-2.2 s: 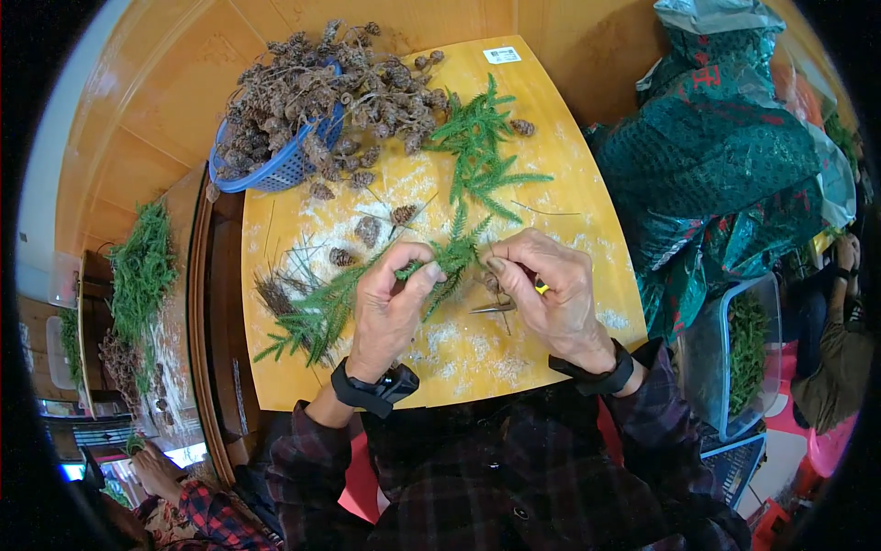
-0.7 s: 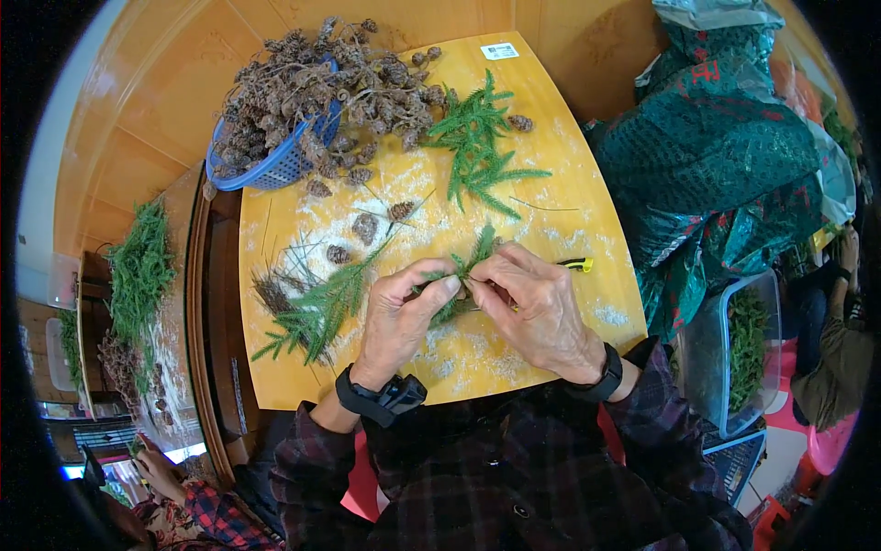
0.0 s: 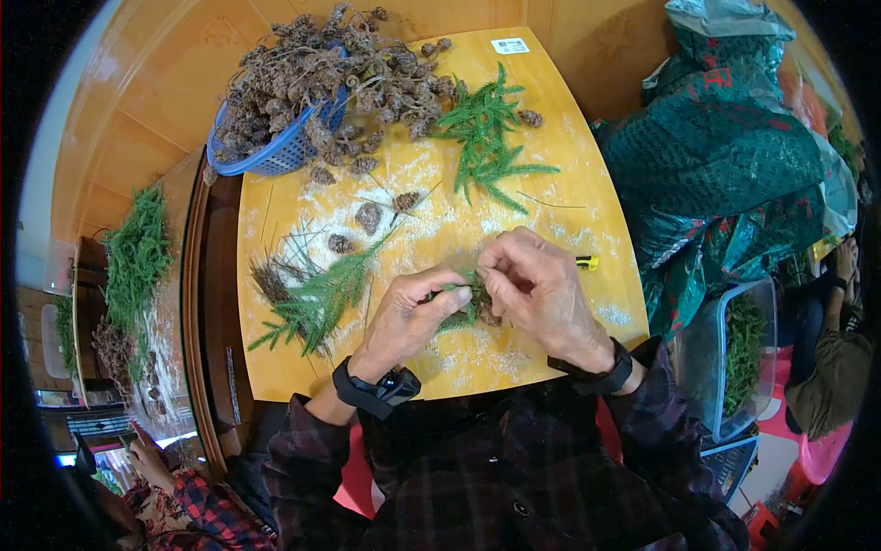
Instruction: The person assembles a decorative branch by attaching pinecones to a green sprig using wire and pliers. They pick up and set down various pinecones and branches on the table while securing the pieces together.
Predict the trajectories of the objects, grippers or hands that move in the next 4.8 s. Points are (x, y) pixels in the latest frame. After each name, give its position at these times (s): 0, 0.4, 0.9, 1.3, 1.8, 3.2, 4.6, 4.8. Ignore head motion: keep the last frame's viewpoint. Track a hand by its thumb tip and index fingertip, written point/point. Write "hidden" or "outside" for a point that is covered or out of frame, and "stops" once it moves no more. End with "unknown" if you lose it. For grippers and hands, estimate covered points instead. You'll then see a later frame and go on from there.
green sprig with wired pinecone: (471, 299) (472, 299) (472, 297) (472, 295) (469, 293) (464, 307) (463, 326) (469, 341)
left hand: (465, 297)/(467, 294) (458, 298)/(462, 292) (452, 294)/(458, 295) (452, 293)/(459, 295) (446, 291)/(454, 290) (462, 316)/(470, 299) (453, 318)/(460, 322) (459, 330)/(458, 338)
right hand: (484, 275)/(484, 267) (496, 273)/(509, 274) (487, 325)/(497, 308) (492, 317)/(496, 297) (490, 312)/(487, 283) (468, 296)/(475, 282) (464, 311)/(470, 305) (469, 323)/(468, 312)

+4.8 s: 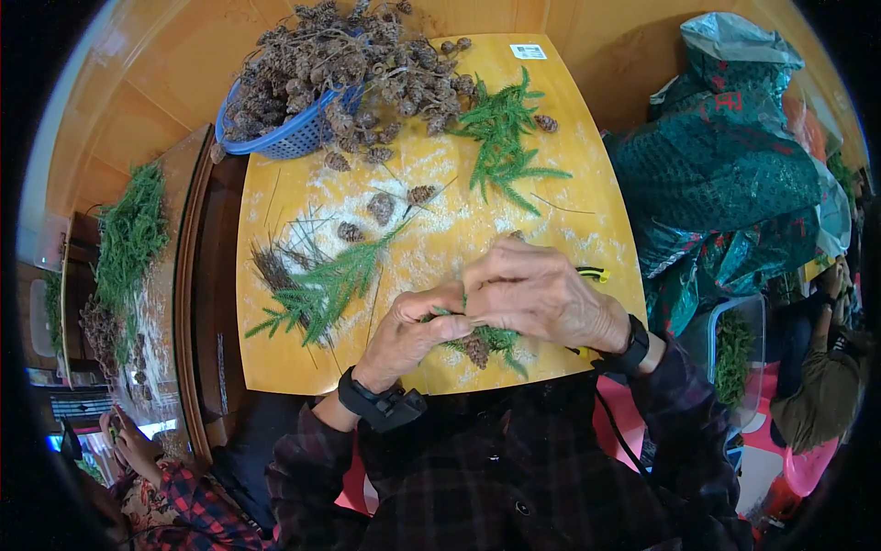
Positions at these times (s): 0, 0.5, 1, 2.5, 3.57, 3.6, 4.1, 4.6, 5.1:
green sprig with wired pinecone: (482, 336) (468, 315) (468, 346) (479, 323) (472, 328) (471, 328) (473, 327) (472, 321) (475, 317)
yellow and black pliers: (591, 274) (591, 274) (591, 274) (591, 274) (539, 315) (538, 315) (531, 313) (529, 326) (538, 327)
left hand: (471, 324)/(468, 333) (466, 317)/(459, 313) (459, 336)/(459, 342) (467, 318)/(459, 317) (457, 316)/(455, 315) (458, 316)/(456, 315) (460, 320)/(461, 315) (460, 326)/(453, 317) (459, 323)/(455, 311)
right hand: (483, 318)/(483, 306) (469, 295)/(478, 293) (486, 329)/(475, 306) (517, 297)/(529, 273) (552, 338)/(565, 305) (551, 337)/(565, 307) (548, 334)/(558, 307) (544, 343)/(546, 315) (549, 361)/(543, 339)

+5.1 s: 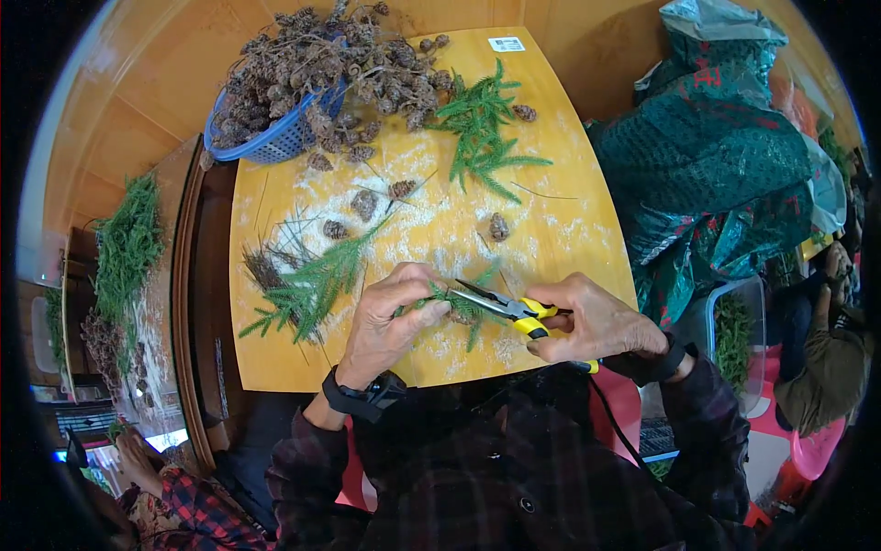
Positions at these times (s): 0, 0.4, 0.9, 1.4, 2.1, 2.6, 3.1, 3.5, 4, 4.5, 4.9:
green sprig with wired pinecone: (460, 307) (462, 312) (460, 312) (456, 302) (484, 313) (566, 239) (724, 309) hidden hidden hidden hidden
yellow and black pliers: (523, 314) (519, 320) (516, 321) (543, 248) (541, 256) stops
bunch of green sprigs: (480, 129) (480, 129) (480, 129) (480, 129) (480, 129) (480, 129) (480, 129) (480, 129) (480, 129) (480, 129) (458, 137)
left hand: (444, 314)/(441, 302) (447, 319)/(441, 308) (445, 315)/(446, 303) (429, 291)/(422, 310) (480, 321)/(481, 279) (456, 281)/(447, 228) (434, 290)/(439, 266) (446, 280)/(457, 270) (447, 276)/(461, 273) (445, 270)/(458, 271) (432, 266)/(445, 266)
right hand: (537, 348)/(530, 327) (536, 350)/(530, 336) (535, 351)/(520, 336) (549, 268)/(568, 242) (495, 305)/(497, 297) (600, 236)/(591, 236) (742, 293)/(735, 291) (525, 180)/(524, 162) (451, 192)/(446, 177) (449, 177)/(439, 151) (450, 173)/(441, 135)

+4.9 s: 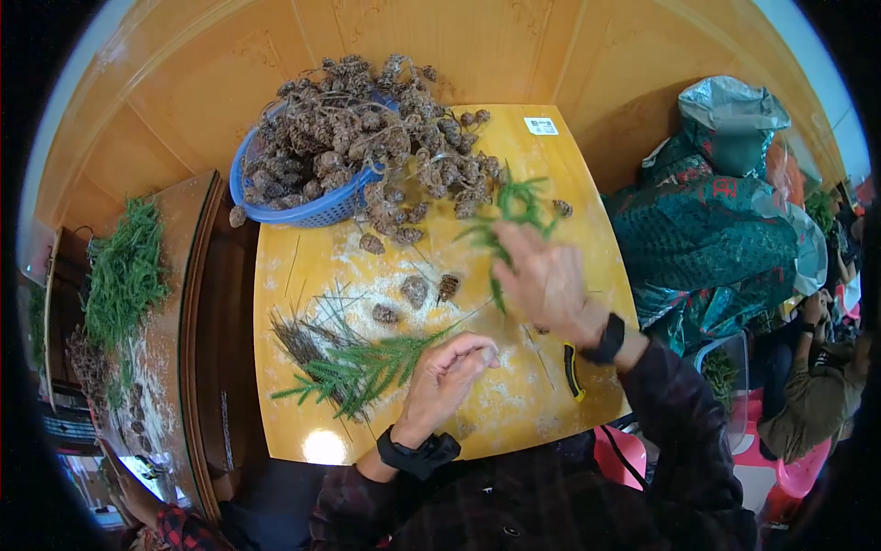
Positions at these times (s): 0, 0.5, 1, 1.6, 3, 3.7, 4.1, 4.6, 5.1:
bunch of green sprigs: (507, 231) (446, 298) (457, 306) (473, 302) stops
looped green sprig: (523, 200) (531, 219) stops
tangle of wired pinecones: (446, 158) (446, 158) (446, 158) (418, 170) (448, 130) (463, 148) (461, 137) (459, 129) (459, 124)
left hand: (482, 355)/(491, 354) (471, 357)/(478, 364) (458, 366)/(467, 366) (451, 374)/(464, 372) (464, 381)/(475, 380) (470, 391)/(478, 388) (476, 394)/(481, 390) (480, 398)/(487, 392) (486, 401)/(492, 391)
right hand: (499, 266)/(494, 230) (461, 325)/(453, 289) (485, 307)/(475, 275) (434, 206)/(441, 166) (446, 207)/(436, 165) (416, 196)/(427, 198) (414, 178)/(419, 172) (402, 176)/(410, 155) (412, 172)/(410, 160)

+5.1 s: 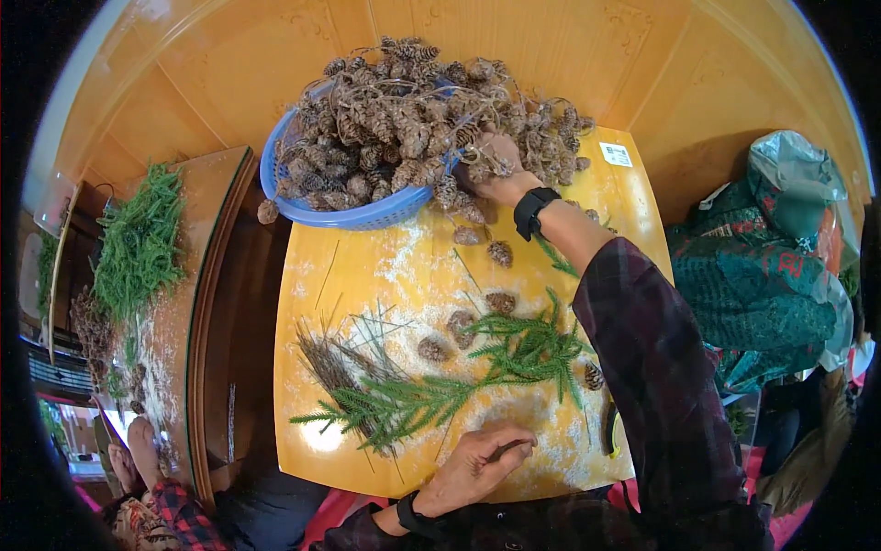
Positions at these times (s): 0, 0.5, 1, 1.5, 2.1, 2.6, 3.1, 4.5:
looped green sprig: (556, 256) (556, 256) (556, 256) (556, 256) (556, 256) (556, 256) (556, 256) (484, 372)
tangle of wired pinecones: (533, 135) (540, 157) stops
wired brown pinecone: hidden (503, 279) (503, 279) (494, 280) (503, 385) (530, 495) (543, 452) (582, 446)
wired brown pinecone: hidden (504, 303) (504, 303) (493, 297) (479, 463) stops
left hand: (524, 449)/(532, 439) (526, 446)/(530, 439) (527, 446)/(532, 438) (528, 445)/(533, 439) (465, 395)/(473, 384) (496, 474)/(506, 469) (511, 387)/(515, 379) (488, 387)/(508, 383)
right hand: (472, 177)/(471, 163) (485, 241)/(476, 238) (521, 267)/(519, 251) (495, 275)/(509, 268) (512, 394)/(515, 384) (512, 492)/(509, 482) (539, 437)/(532, 436) (595, 409)/(563, 425)

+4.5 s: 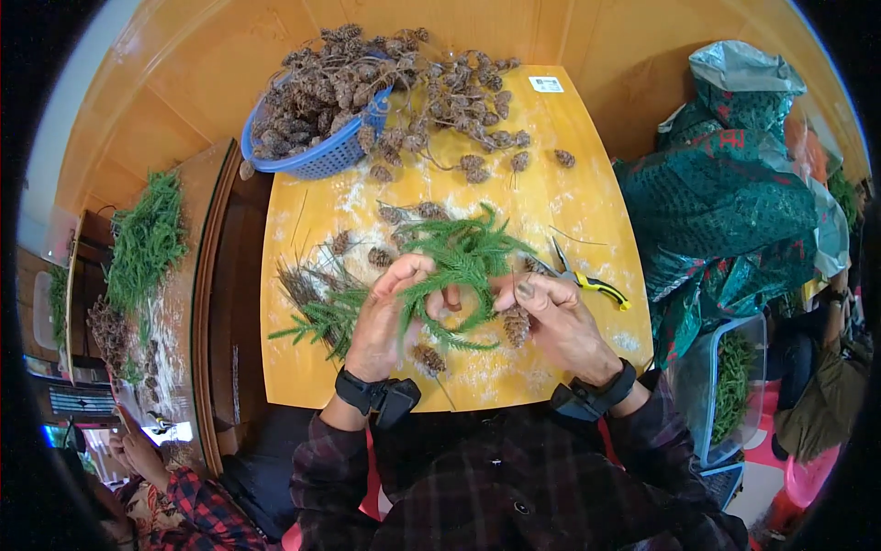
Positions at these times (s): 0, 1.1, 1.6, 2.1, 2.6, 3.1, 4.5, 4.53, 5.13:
looped green sprig: (447, 296) (472, 328) (474, 321) (475, 323) (472, 315) (479, 311) (483, 375) (484, 376) (494, 364)
wired brown pinecone: (516, 325) (521, 328) (515, 328) (506, 338) (497, 348) hidden (500, 381) (501, 382) (485, 370)
left hand: (416, 271)/(438, 271) (459, 342)/(466, 312) (463, 316)/(473, 304) (461, 329)/(473, 303) (460, 313)/(475, 309) (466, 315)/(469, 311) (483, 372)/(490, 364) (484, 374)/(490, 366) (479, 358)/(483, 363)
right hand: (521, 284)/(498, 310) (529, 290)/(507, 310) (522, 295)/(503, 313) (495, 333)/(493, 318) (495, 331)/(492, 322) (500, 322)/(497, 316) (490, 347)/(503, 341) (489, 347)/(503, 342) (490, 338)/(490, 340)

